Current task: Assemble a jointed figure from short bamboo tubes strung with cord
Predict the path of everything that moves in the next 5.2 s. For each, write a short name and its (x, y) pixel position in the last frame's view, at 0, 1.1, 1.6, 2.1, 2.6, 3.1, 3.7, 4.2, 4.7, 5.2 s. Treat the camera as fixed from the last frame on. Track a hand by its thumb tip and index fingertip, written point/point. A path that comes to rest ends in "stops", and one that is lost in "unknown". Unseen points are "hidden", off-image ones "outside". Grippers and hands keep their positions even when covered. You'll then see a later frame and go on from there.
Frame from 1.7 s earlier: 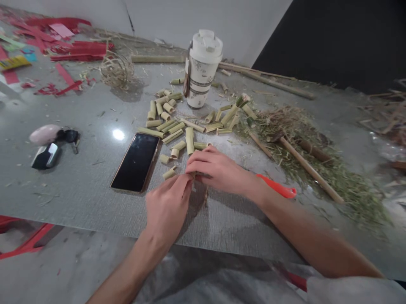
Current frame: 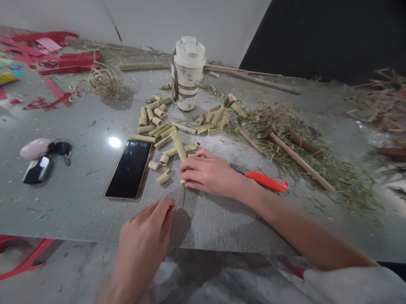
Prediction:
bamboo tube figure strung on cord: (181, 153) (186, 152) (188, 158) (182, 144) (181, 149) (180, 146) (186, 165) (179, 145) stops
left hand: (168, 206)/(172, 213) (191, 170)/(195, 158) (184, 168)/(192, 156) (203, 171)/(208, 166) (205, 172)/(209, 172) (205, 172)/(210, 171) (193, 170)/(201, 162) (201, 171)/(204, 169) stops
right hand: (183, 182)/(183, 181) (215, 184)/(217, 187) (227, 180)/(224, 183) (224, 180)/(220, 176) (223, 178)/(221, 183) (231, 183)/(232, 187) (194, 207)/(186, 208) (187, 200)/(182, 199) (185, 209)/(181, 210) (216, 181)/(211, 181)

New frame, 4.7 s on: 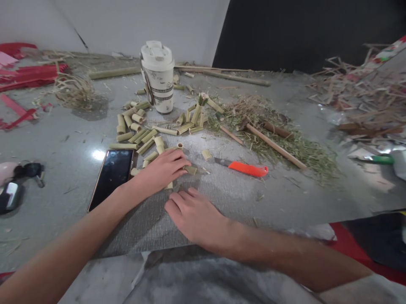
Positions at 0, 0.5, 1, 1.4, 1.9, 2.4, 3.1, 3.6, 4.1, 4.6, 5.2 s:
bamboo tube figure strung on cord: (161, 149) (161, 148) (161, 148) (161, 148) (161, 148) (161, 148) (162, 148) (167, 146) (167, 145) stops
left hand: (187, 169)/(190, 170) (187, 169)/(190, 169) (187, 170)/(190, 169) (187, 170)/(188, 169) (186, 171)/(188, 169) (185, 171)/(188, 169) (199, 167)/(201, 170) (196, 165)/(200, 170) (195, 167)/(199, 169) (197, 167)/(199, 171) (197, 164)/(199, 169)
right hand: (176, 209)/(172, 211) (201, 177)/(197, 178) (202, 170)/(203, 175) (205, 171)/(206, 174) (209, 171)/(210, 175) (213, 169)/(214, 173) (209, 157)/(208, 162) (212, 153)/(209, 160) (216, 154)/(215, 162) (218, 154)/(215, 162) (204, 159)/(204, 167)

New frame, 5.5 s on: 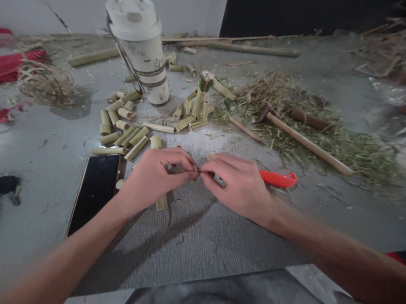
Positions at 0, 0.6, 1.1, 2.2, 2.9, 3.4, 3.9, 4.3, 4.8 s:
tiny pale bamboo peg: (211, 180) (211, 180) (211, 180) (211, 180) (211, 180) (211, 180) (206, 176) (201, 176) (200, 178)
left hand: (198, 173)/(196, 180) (195, 172)/(189, 173) (195, 171)/(198, 176) (193, 174)/(197, 172) (189, 175)/(196, 174) (188, 174)/(194, 177) (189, 175)/(193, 175) (186, 176)/(196, 180) (188, 173)/(196, 178)
right hand: (206, 170)/(205, 179) (207, 170)/(205, 180) (209, 171)/(207, 179) (206, 173)/(197, 179) (209, 172)/(200, 178) (222, 180)/(224, 188) (216, 178)/(214, 185) (211, 176)/(206, 182) (208, 177)/(202, 179)

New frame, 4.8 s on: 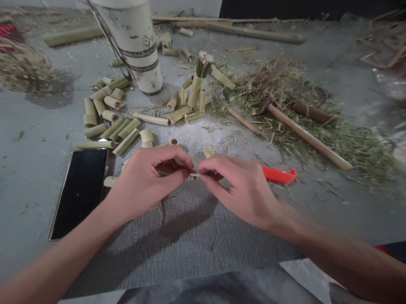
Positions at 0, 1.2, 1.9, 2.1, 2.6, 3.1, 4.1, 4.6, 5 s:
tiny pale bamboo peg: (195, 175) hidden hidden hidden hidden (196, 174) (197, 178) (196, 182) (198, 183)
left hand: (183, 169)/(192, 175) (193, 175)/(188, 166) (190, 175)/(195, 179) (188, 174)/(195, 177) (194, 174)/(198, 180) (194, 175)/(195, 177) (194, 177)/(193, 177) (194, 179)/(193, 178) (195, 180)/(193, 181)
right hand: (204, 173)/(197, 176) (204, 176)/(195, 183) (201, 177)/(201, 186) (201, 177)/(202, 187) (200, 176)/(202, 182) (195, 178)/(202, 174) (204, 170)/(201, 177) (203, 174)/(202, 181) (204, 176)/(201, 184)

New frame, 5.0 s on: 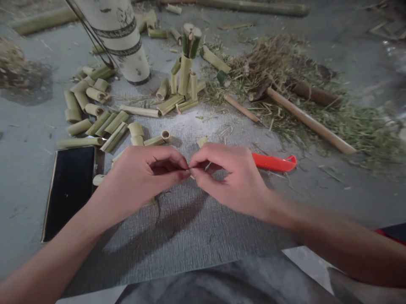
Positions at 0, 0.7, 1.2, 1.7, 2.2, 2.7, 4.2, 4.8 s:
left hand: (189, 174)/(187, 175) (187, 174)/(190, 177) (186, 173)/(188, 180) (187, 175)/(189, 177) (178, 176)/(184, 182) (178, 174)/(184, 180) (181, 172)/(186, 176) (181, 171)/(183, 181)

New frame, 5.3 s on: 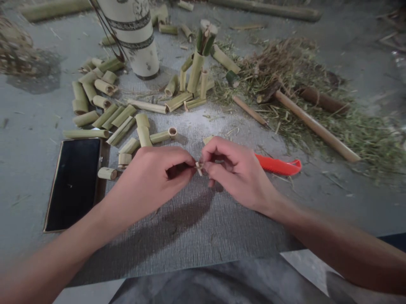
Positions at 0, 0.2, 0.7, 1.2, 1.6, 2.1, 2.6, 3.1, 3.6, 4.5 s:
tiny pale bamboo peg: (199, 168) (199, 168) (199, 168) (200, 167) (203, 165) (203, 162) (204, 162) (200, 163) (198, 169) hidden
right hand: (208, 167)/(209, 170) (209, 166)/(209, 170) (204, 164)/(202, 168) (203, 161)/(206, 169) (204, 157)/(209, 167) (203, 151)/(210, 163) (205, 151)/(210, 162) (201, 150)/(201, 155) (190, 176)/(200, 169) (206, 176)/(207, 172)

